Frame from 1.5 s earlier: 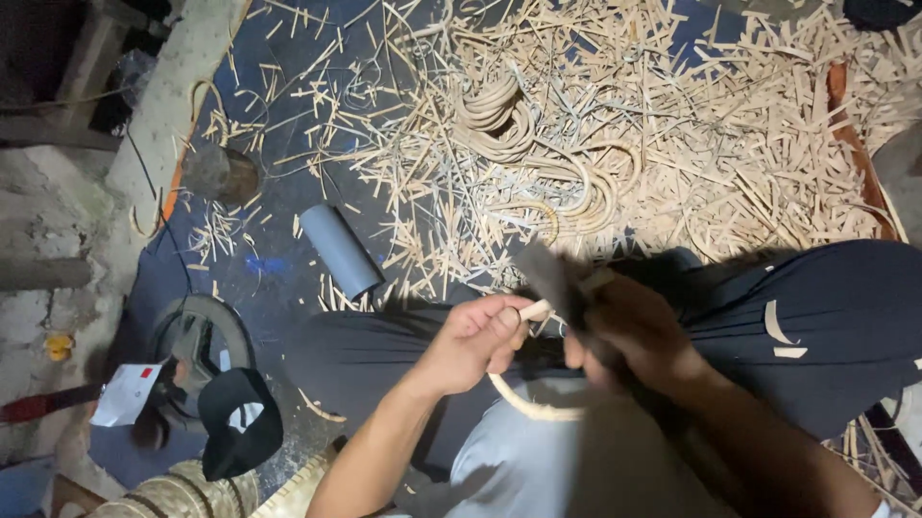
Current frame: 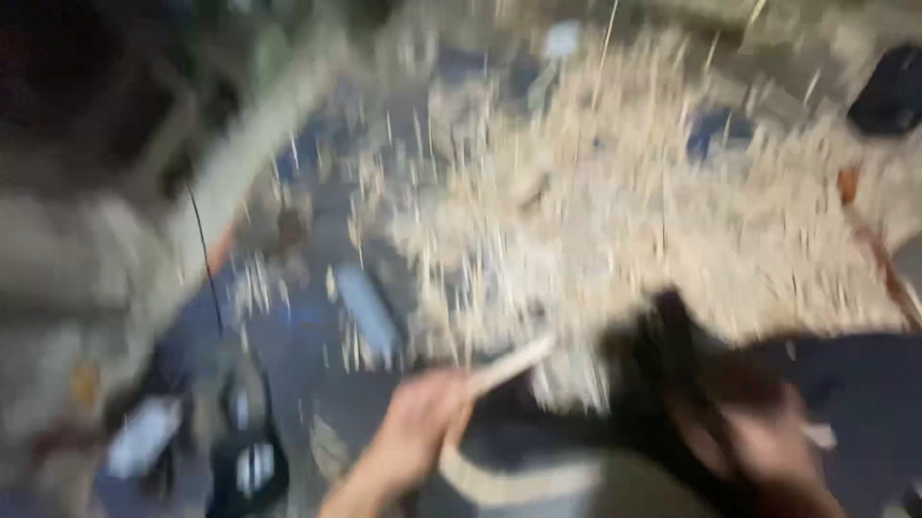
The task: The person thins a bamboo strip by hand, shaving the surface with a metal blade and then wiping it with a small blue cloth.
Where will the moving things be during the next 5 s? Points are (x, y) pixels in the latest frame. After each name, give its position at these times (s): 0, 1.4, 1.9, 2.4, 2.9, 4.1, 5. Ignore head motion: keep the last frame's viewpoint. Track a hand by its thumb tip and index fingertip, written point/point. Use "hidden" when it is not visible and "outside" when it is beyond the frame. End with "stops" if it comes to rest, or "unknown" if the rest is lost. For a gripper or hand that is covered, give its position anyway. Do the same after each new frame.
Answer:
dark metal knife: (689, 367) (868, 351) (580, 375) (707, 349) (576, 377) (559, 386) (568, 370)
pale U-shaped bamboo strip: (464, 478) (434, 468) (534, 440) (474, 464) (541, 438) (527, 449) (523, 465)
left hand: (460, 391)/(469, 399) (445, 407)/(474, 403) (543, 355)/(552, 371) (466, 378)/(485, 374) (549, 359)/(563, 359) (531, 361)/(536, 381) (520, 373)/(544, 380)
right hand: (662, 370)/(658, 357) (701, 336)/(676, 320) (599, 379)/(575, 351) (677, 335)/(656, 328) (600, 385)/(576, 335) (590, 377)/(567, 403) (592, 381)/(573, 370)

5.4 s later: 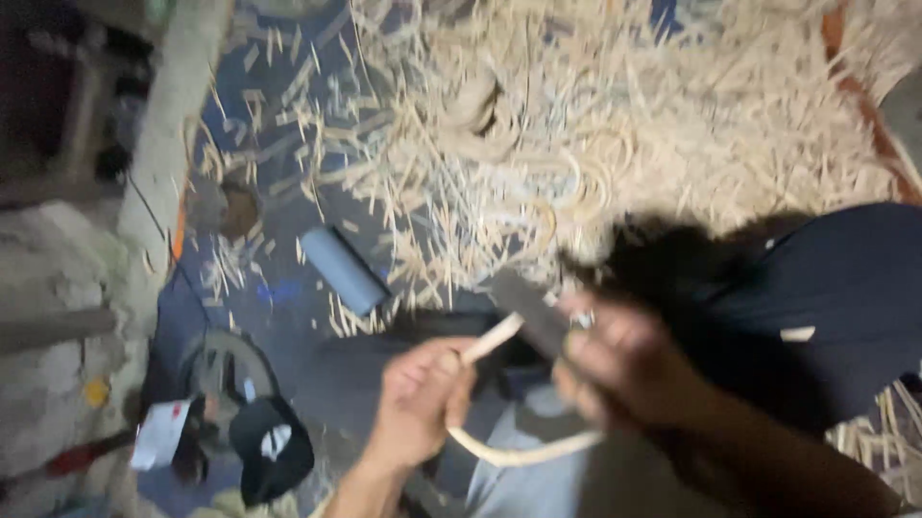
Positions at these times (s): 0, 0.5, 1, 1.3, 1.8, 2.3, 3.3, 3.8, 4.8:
dark metal knife: (550, 331) (516, 361) (661, 296) (540, 340) (669, 295) (540, 345) (567, 338) (616, 317) (579, 354)
pale U-shaped bamboo strip: (475, 449) (488, 449) (453, 487) (483, 457) (460, 473) (483, 468) (479, 480) (470, 396) (475, 418)
left hand: (452, 361)/(479, 353) (476, 353)/(503, 359) (431, 389)/(461, 379) (460, 365)/(489, 355) (432, 393)/(461, 380) (462, 381)/(493, 369) (453, 395)/(485, 380) (419, 319)/(443, 301) (468, 281)/(480, 296)
right hand: (579, 346)/(566, 338) (544, 368)/(517, 344) (592, 329)/(587, 335) (571, 351)/(553, 336) (603, 321)/(590, 321) (569, 351)/(542, 351) (584, 334)/(561, 340) (644, 313)/(627, 358) (595, 361)/(595, 393)

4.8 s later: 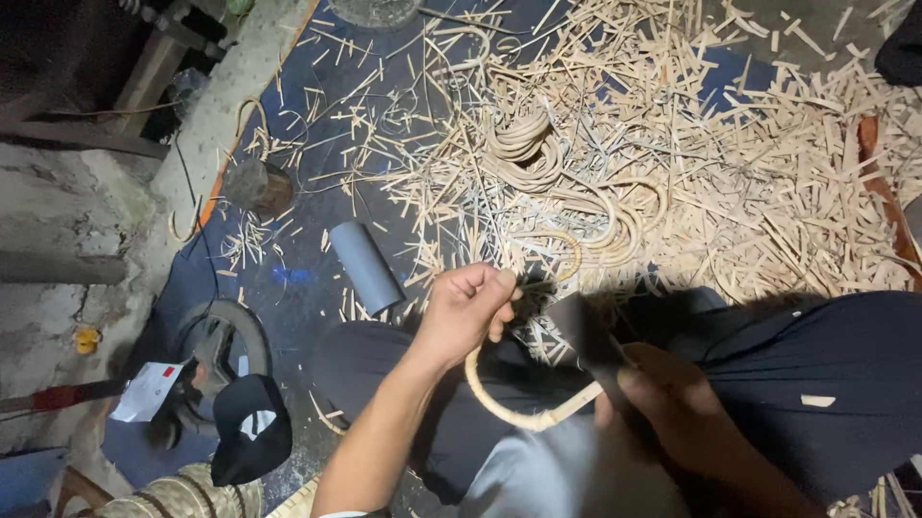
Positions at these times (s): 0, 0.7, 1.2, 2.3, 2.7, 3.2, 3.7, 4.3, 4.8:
dark metal knife: (605, 363) (600, 355) (565, 369) (684, 315) (588, 349) (691, 323) (636, 310) (604, 325) (570, 350)
pale U-shaped bamboo strip: (497, 409) (537, 440) (538, 433) (496, 440) (520, 447) (490, 402) (520, 330) (509, 331) (495, 334)
left hand: (508, 278)/(516, 295) (535, 362)/(562, 349) (532, 354)/(540, 367) (483, 370)/(508, 358) (514, 377)/(542, 369) (462, 330)/(485, 317) (524, 342)/(522, 298) (578, 361)/(578, 330) (563, 362)/(569, 338)
right hand: (621, 370)/(616, 402) (624, 365)/(610, 374) (592, 377)/(564, 341) (659, 337)/(646, 330) (607, 358)/(592, 367) (712, 340)/(693, 348) (652, 315)/(628, 345) (618, 328)/(604, 355) (600, 354)/(568, 344)

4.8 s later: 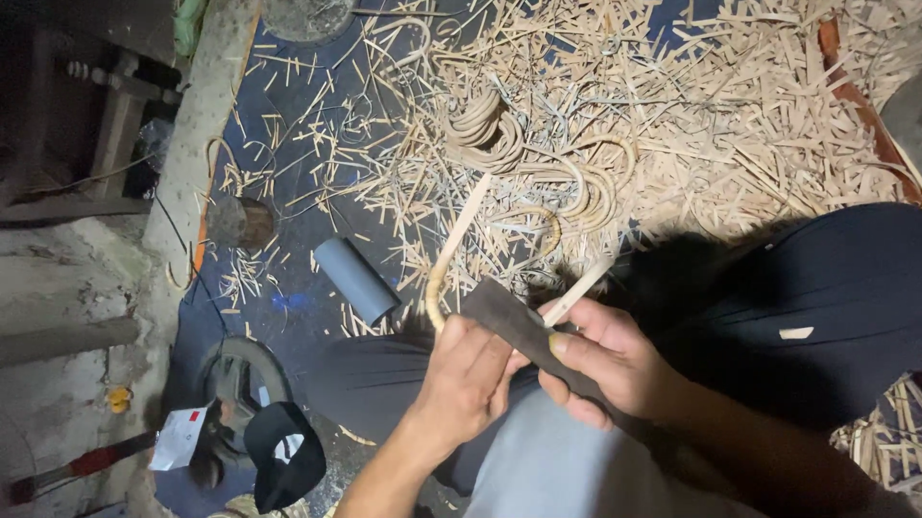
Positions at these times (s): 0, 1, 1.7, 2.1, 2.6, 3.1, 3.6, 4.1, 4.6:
dark metal knife: (530, 340) (507, 362) (556, 321) (522, 349) (570, 313) (529, 349) (553, 327) (549, 349) (565, 329)
pale U-shaped bamboo strip: (449, 337) (423, 352) (396, 350) (410, 362) (379, 359) (407, 377) (377, 366) (415, 390) (407, 378)
left hand: (524, 354)/(523, 330) (489, 367)/(493, 348) (470, 371)/(466, 345) (491, 388)/(484, 356) (455, 385)/(451, 364) (491, 402)/(485, 370) (460, 377)/(456, 355) (497, 405)/(491, 377) (490, 388)/(486, 368)
right hand: (559, 340)/(528, 334) (531, 365)/(506, 354) (584, 323)/(564, 307) (549, 348)/(527, 348) (602, 335)/(583, 322) (559, 350)/(536, 354) (583, 330)/(558, 315) (576, 346)/(558, 362) (593, 332)/(567, 309)

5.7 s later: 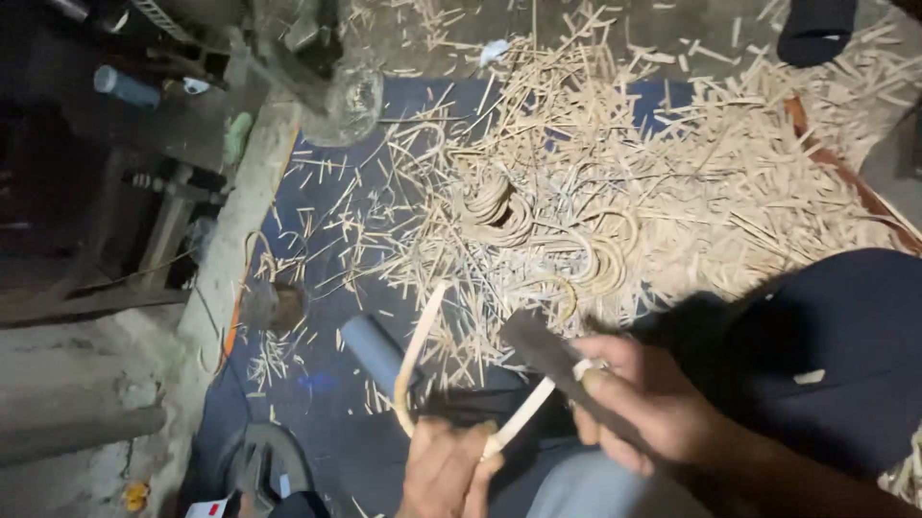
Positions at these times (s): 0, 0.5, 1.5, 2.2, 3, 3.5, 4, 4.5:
dark metal knife: (569, 374) (674, 349) (675, 258) (696, 262) (589, 340) (557, 372) (533, 415) (620, 337)
pale U-shaped bamboo strip: (418, 437) (396, 445) hidden hidden hidden hidden hidden hidden
U-shaped bamboo strip with yellow bend: (569, 292) (569, 292) (569, 292) (513, 272) (462, 384) (465, 474) (488, 467) (436, 474)
left hand: (494, 447)/(488, 423) (477, 469)/(462, 439) (310, 363)/(302, 363) (516, 296)/(502, 302) (497, 393)/(506, 365) (502, 394)/(525, 384) (510, 403)/(520, 417) (449, 421)/(469, 404)
right hand: (598, 370)/(573, 348) (613, 339)/(604, 359) (685, 264)/(671, 283) (701, 278)/(686, 300) (604, 337)/(590, 364) (573, 369)/(575, 414) (554, 415)/(532, 392) (621, 383)/(600, 365)

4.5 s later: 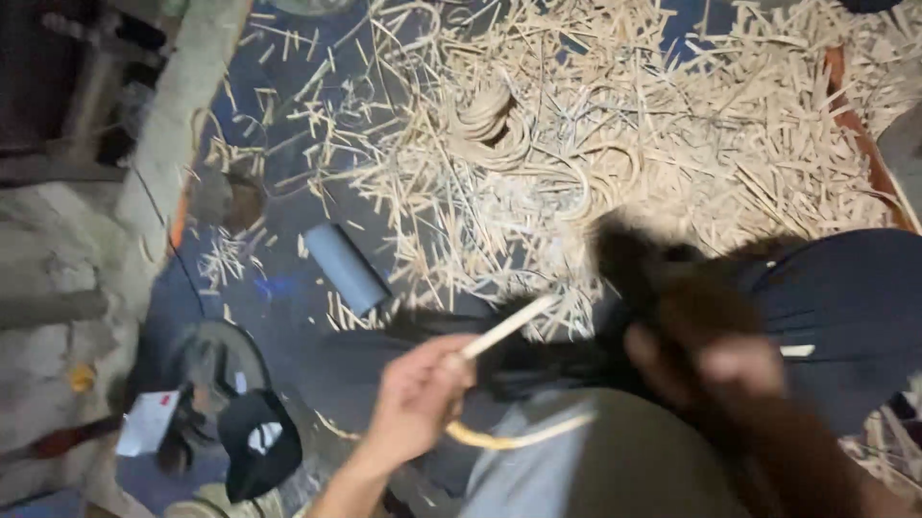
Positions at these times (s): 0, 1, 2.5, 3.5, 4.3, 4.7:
dark metal knife: (648, 295) (695, 291) (557, 355) (588, 333) (674, 291) (564, 339)
U-shaped bamboo strip with yellow bend: (468, 436) (489, 462) (517, 450) (509, 466) (501, 460) (526, 443)
left hand: (454, 365)/(474, 349) (458, 379)/(480, 363) (499, 376)/(522, 364) (489, 399)/(508, 384) (472, 388)/(490, 372) (490, 378)/(512, 361)
right hand: (644, 342)/(620, 321) (618, 341)/(603, 352) (577, 357)/(559, 364) (613, 342)/(597, 348) (612, 338)/(596, 346) (593, 347)/(574, 347)

